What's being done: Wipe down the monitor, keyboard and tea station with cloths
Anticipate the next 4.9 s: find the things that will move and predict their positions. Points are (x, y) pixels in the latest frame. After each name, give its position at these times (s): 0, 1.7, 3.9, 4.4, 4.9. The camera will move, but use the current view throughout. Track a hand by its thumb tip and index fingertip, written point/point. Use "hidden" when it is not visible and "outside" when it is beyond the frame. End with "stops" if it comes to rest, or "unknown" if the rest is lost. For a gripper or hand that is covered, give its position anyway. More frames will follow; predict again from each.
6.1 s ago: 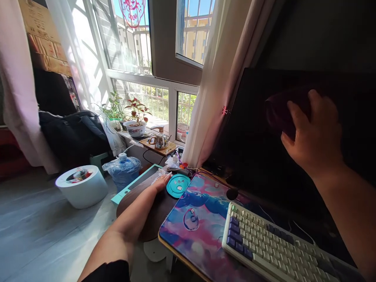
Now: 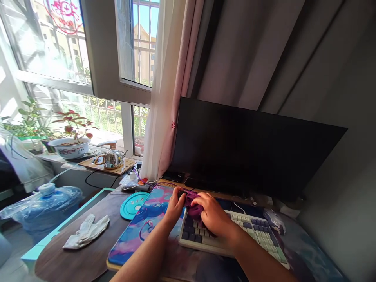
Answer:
purple cloth: (194, 204) (317, 263) (207, 189) (200, 185) (215, 190)
black gooseneck microphone: hidden (196, 191) (185, 188) stops
right hand: (205, 212)/(189, 208) (331, 267)/(320, 249) (204, 193)/(198, 190) (191, 189)/(184, 178) (201, 184)/(198, 177)

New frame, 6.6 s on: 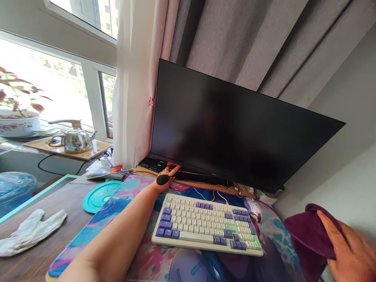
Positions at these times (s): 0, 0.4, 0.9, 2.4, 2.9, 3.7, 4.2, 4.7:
purple cloth: (313, 237) (309, 242) (304, 244) hidden (266, 238) (236, 211) (208, 223) (196, 232)
left hand: (172, 176)/(180, 167) (173, 175)/(180, 166) (173, 176)/(179, 165) (164, 162)/(160, 160) (164, 157)/(160, 160) stops
right hand: (330, 248)/(323, 213) (333, 251)/(321, 216) (329, 251)/(318, 219) unknown

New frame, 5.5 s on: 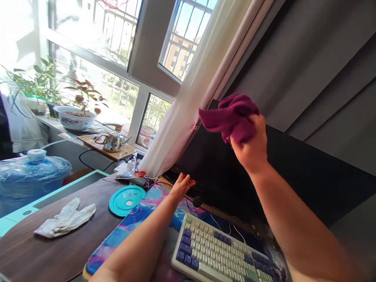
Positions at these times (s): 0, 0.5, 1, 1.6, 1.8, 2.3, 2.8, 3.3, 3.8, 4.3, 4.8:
purple cloth: (232, 117) (205, 110) (186, 171) (235, 203) (255, 215) (242, 198) (203, 173) (230, 115) (359, 167) (293, 165) (209, 177)
left hand: (191, 175)/(188, 175) (191, 175)/(186, 177) (178, 174)/(183, 171) (187, 172)/(189, 172) (191, 173)/(188, 173) (192, 174)/(188, 175) (193, 177)/(189, 171) stops
right hand: (230, 134)/(239, 117) (210, 126)/(210, 108) (186, 177)/(180, 174) (236, 207)/(229, 207) (266, 223)/(255, 223) (247, 207)/(237, 201) (196, 180)/(192, 178) (228, 124)/(221, 116) (339, 171)/(362, 166) (275, 177)/(284, 167) (201, 183)/(197, 181)

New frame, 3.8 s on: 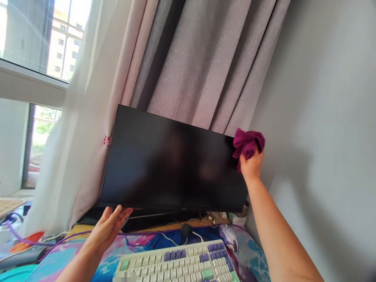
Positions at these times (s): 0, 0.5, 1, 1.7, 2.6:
purple cloth: (248, 145) (210, 158) (130, 205) (242, 204) (265, 266)
left hand: (126, 207)/(111, 215) (124, 206)/(113, 215) (125, 208)/(118, 208) (128, 204)/(120, 209) (136, 221)/(134, 212)
right hand: (242, 150)/(251, 143) (206, 171)/(210, 160) (132, 212)/(129, 212) (244, 214)/(245, 206) (206, 244)/(204, 225)

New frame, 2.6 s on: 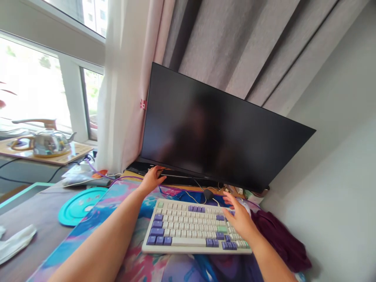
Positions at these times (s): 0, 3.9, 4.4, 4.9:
purple cloth: (281, 239) (266, 217) (282, 281) (232, 203)
black gooseneck microphone: (207, 194) (174, 172) stops
right hand: (224, 208)/(223, 193) (272, 235)/(266, 219) outside/(269, 272) (235, 203)/(233, 198)

